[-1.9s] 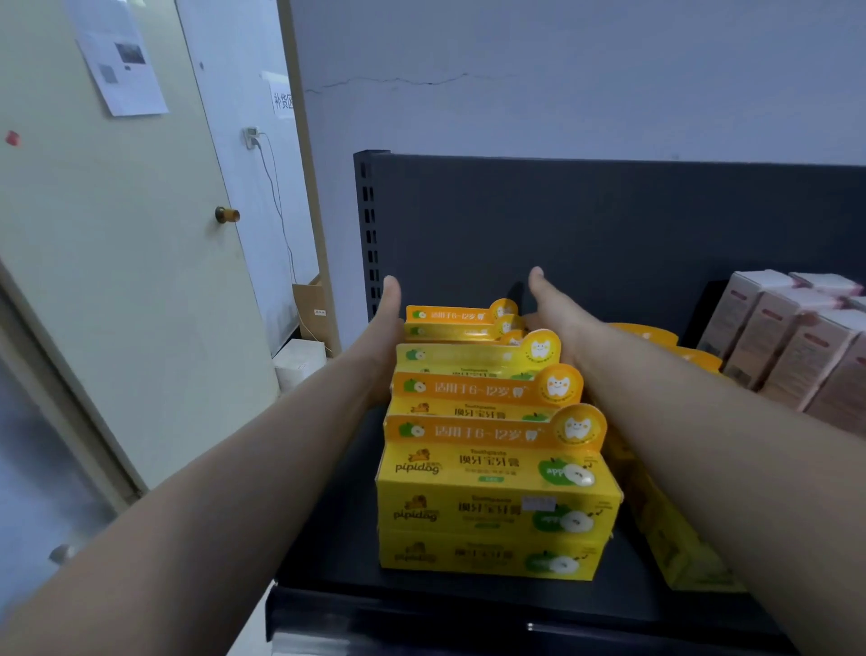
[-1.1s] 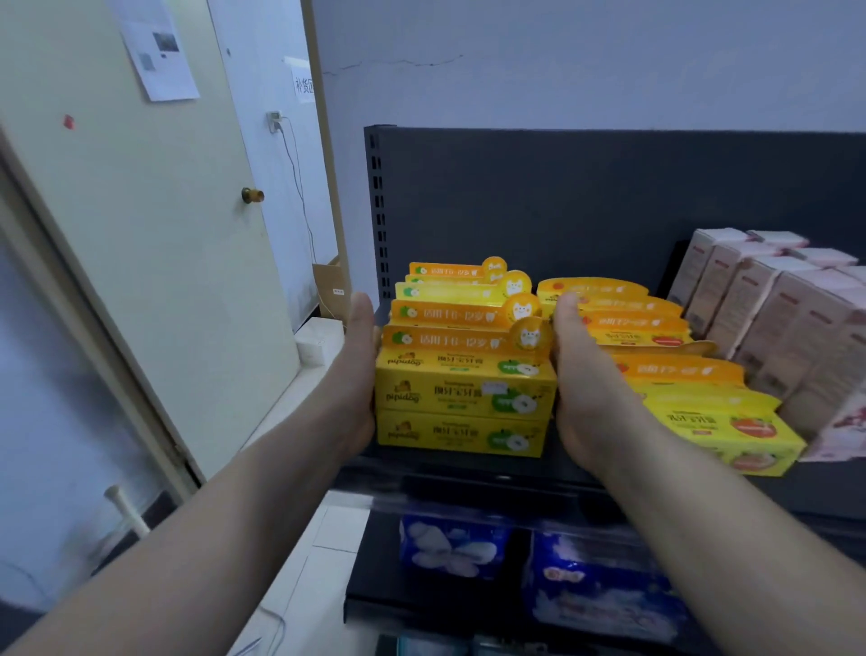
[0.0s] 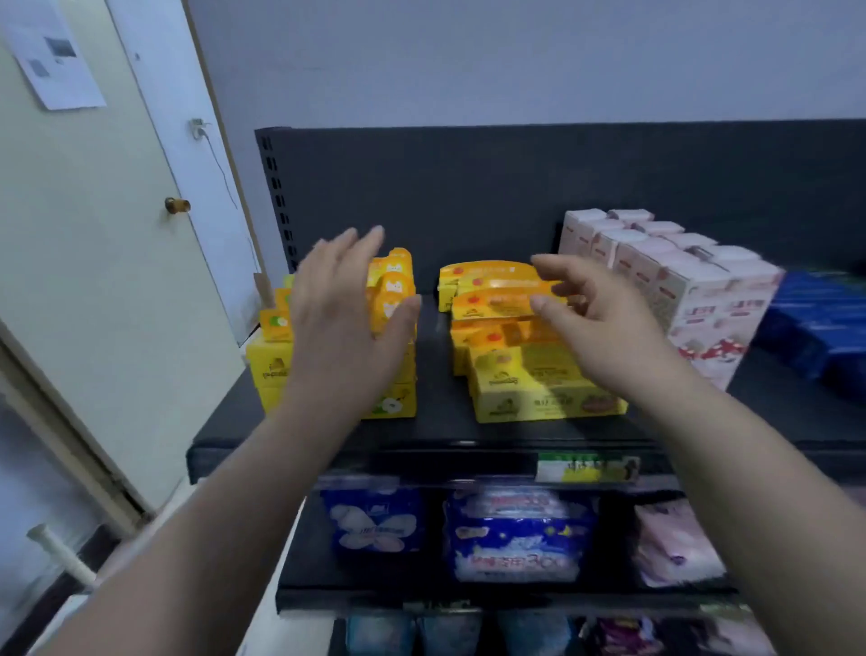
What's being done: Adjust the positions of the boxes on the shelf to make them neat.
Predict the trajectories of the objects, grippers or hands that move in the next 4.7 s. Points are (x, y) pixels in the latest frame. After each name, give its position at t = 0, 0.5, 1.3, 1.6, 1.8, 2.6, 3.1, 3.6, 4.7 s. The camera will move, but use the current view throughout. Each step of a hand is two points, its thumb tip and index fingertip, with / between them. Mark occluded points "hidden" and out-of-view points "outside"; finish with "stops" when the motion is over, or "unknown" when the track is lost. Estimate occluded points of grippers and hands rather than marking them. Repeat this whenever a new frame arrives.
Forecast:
left hand: (414, 293)/(376, 230) (527, 388)/(500, 334) (473, 257)/(476, 256) (463, 274)/(470, 282) (465, 282)/(475, 280) (468, 257)/(457, 260) (512, 237)/(494, 187) (496, 349)/(436, 306) (475, 347)/(429, 319)
right hand: (528, 296)/(527, 252) (551, 371)/(543, 335) (544, 312)/(539, 320) (538, 305)/(538, 312) (540, 309)/(542, 311) (537, 261)/(545, 262) (555, 266)/(554, 281) (548, 253)/(546, 284) (581, 302)/(560, 303)

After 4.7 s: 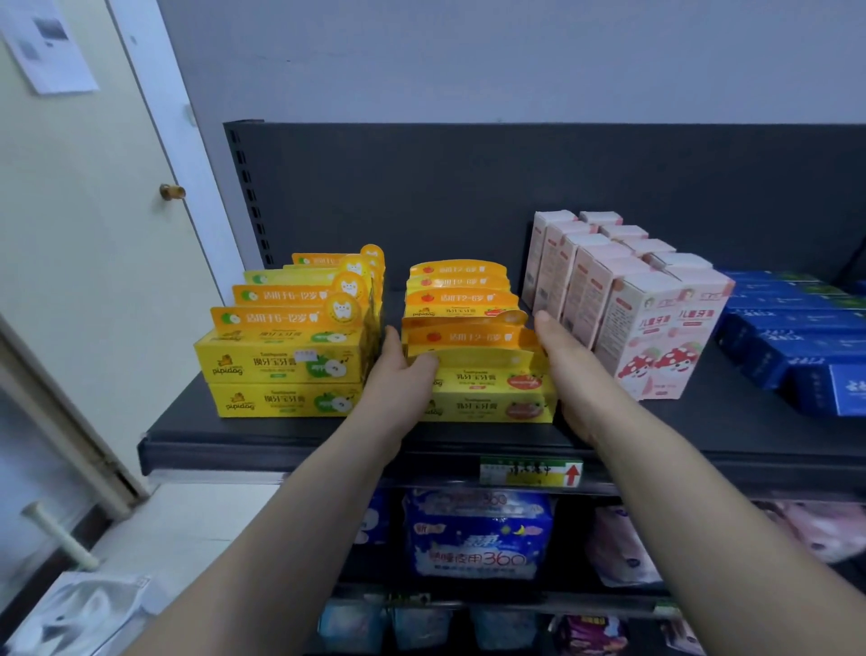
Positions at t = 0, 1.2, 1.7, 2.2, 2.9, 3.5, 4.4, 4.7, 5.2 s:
group of pink children's toothpaste boxes: (625, 304) (620, 308) (621, 309) (601, 306) (597, 309) (604, 307) (603, 306) (610, 306) (600, 310)
left hand: (427, 349)/(387, 319) (635, 346)/(612, 279) (658, 336)/(619, 244) (590, 223)/(614, 244) (570, 217)/(591, 235) (578, 219)/(546, 210) (605, 232)/(583, 216) (607, 232)/(587, 217) (588, 220)/(562, 209)
right hand: (535, 307)/(520, 307) (670, 355)/(672, 329) (657, 345)/(665, 268) (665, 212)/(624, 249) (652, 205)/(618, 232) (661, 216)/(644, 234) (652, 246)/(646, 247) (667, 253)/(658, 251) (647, 231)/(641, 220)

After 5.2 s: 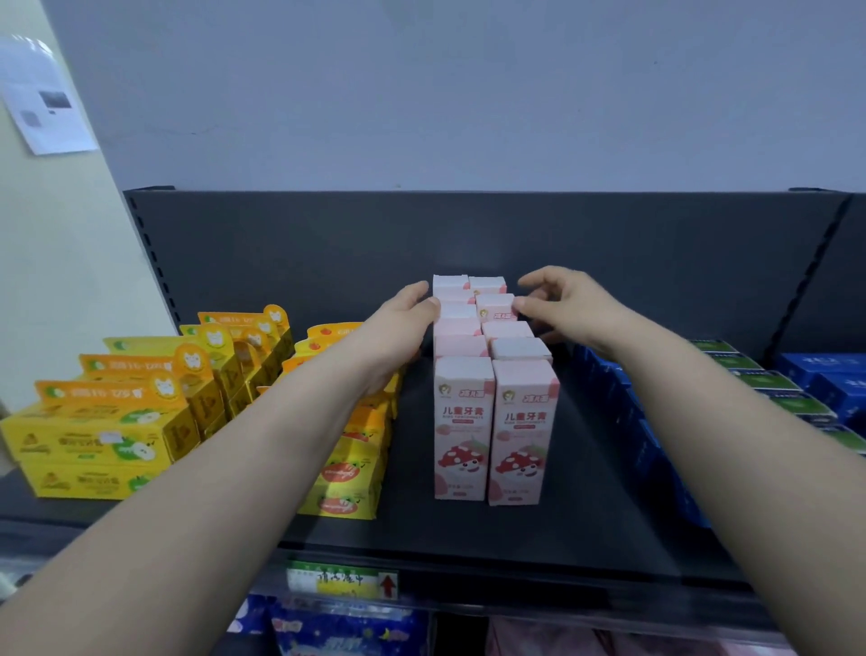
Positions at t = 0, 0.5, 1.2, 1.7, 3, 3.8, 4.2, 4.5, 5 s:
left hand: (439, 294)/(430, 279) (422, 287)/(416, 275) (441, 300)/(447, 293) (435, 305)/(444, 300) (444, 322)/(504, 354) (446, 271)/(464, 294) (446, 291)/(483, 320) (448, 359)/(456, 355) (471, 388)/(422, 342)
right hand: (515, 303)/(516, 290) (514, 281)/(512, 289) (505, 304)/(497, 296) (503, 294)/(492, 299) (541, 323)/(487, 349) (511, 281)/(492, 291) (518, 289)/(489, 317) (507, 438)/(540, 342) (515, 464)/(560, 370)

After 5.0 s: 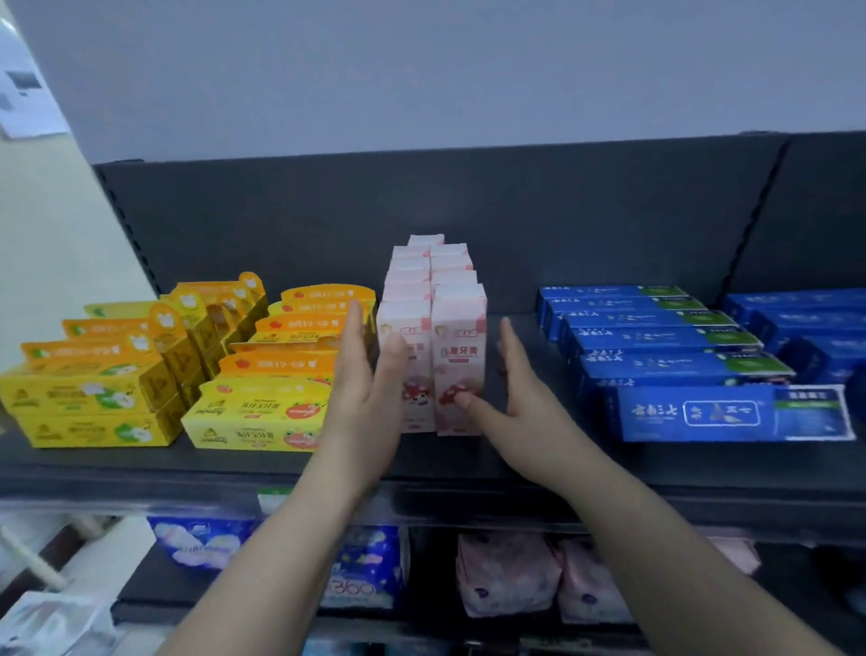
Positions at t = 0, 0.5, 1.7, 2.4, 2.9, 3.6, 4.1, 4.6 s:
row of blue toothpaste boxes with green ends: (670, 354) (670, 354) (647, 359) (637, 367) (629, 369) (620, 374) (629, 367) (638, 368)
left hand: (401, 320)/(366, 287) (636, 426)/(608, 362) (614, 389)/(551, 340) (587, 337)/(605, 348) (571, 304)/(590, 320) (561, 289)/(577, 304) (570, 300)/(595, 319) (605, 352)/(570, 342)
right hand: (455, 393)/(498, 310) (768, 422)/(781, 367) (750, 388)/(755, 318) (743, 321)/(725, 319) (722, 285)/(694, 311) (681, 268)/(671, 292) (712, 284)/(681, 318) (750, 335)/(724, 333)

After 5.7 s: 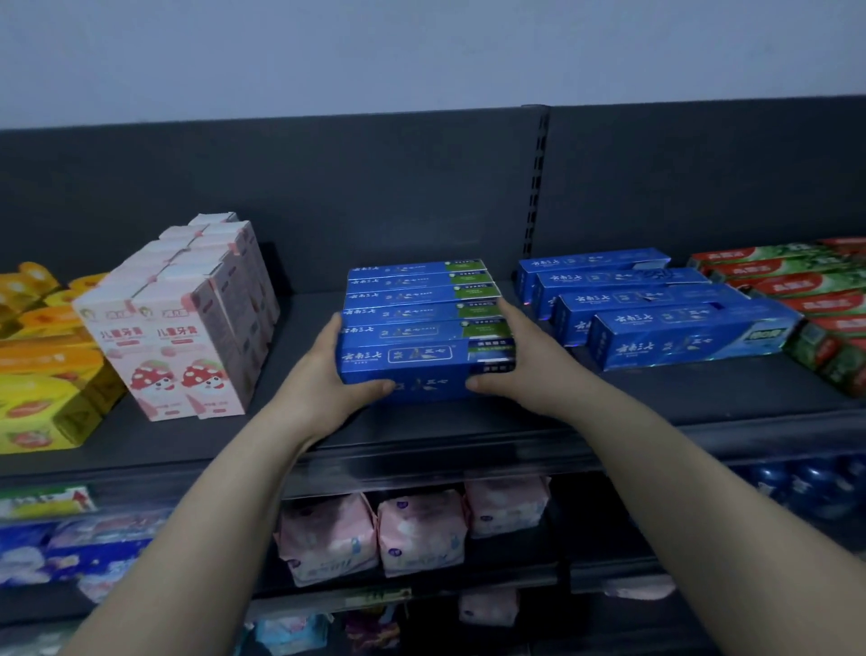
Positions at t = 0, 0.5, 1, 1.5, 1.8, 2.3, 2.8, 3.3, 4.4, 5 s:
row of blue toothpaste boxes: (647, 308) (647, 308) (645, 308) (640, 310) (632, 310) (626, 313) (619, 315) (623, 319) (649, 317) (651, 316)
left hand: (391, 386)/(341, 312) (639, 354)/(591, 265) (624, 339)/(547, 289) (592, 290)/(546, 297) (581, 259)/(539, 267) (559, 280)/(564, 291) (551, 240)/(543, 261) (558, 252)/(567, 273) (558, 263)/(584, 286) (555, 269)/(576, 290)
right hand: (461, 381)/(495, 289) (694, 331)/(729, 269) (712, 317)/(737, 264) (732, 303)/(714, 283) (715, 253)/(703, 257) (694, 257)/(676, 279) (669, 230)/(662, 245) (677, 234)/(660, 275) (739, 246)/(703, 279) (749, 239)/(704, 261)

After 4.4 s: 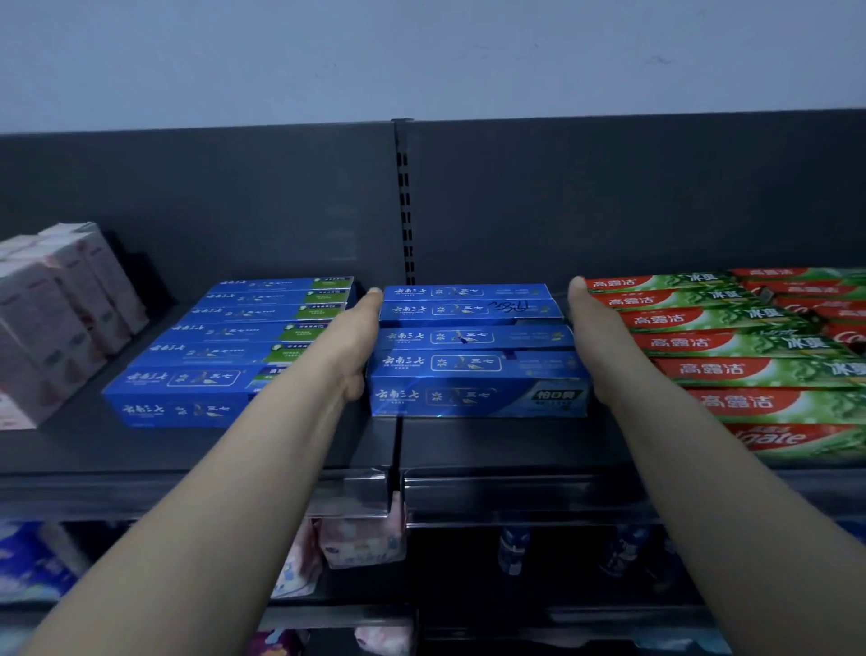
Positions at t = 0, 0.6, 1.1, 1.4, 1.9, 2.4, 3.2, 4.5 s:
row of red and green Colgate boxes: (724, 360) (724, 360) (724, 360) (724, 360) (724, 360) (724, 360) (724, 360) (699, 360)
left hand: (381, 287)/(411, 313) (376, 294)/(407, 316) (387, 309)/(412, 331) (379, 265)/(397, 296) (392, 289)/(414, 320) (415, 269)/(378, 259) (757, 430)/(714, 335) (704, 301)/(668, 328)
right hand: (577, 277)/(551, 311) (583, 270)/(560, 291) (575, 280)/(544, 312) (566, 246)/(549, 285) (564, 266)/(533, 302) (572, 261)/(558, 275) (849, 437)/(860, 355) (801, 294)/(757, 317)

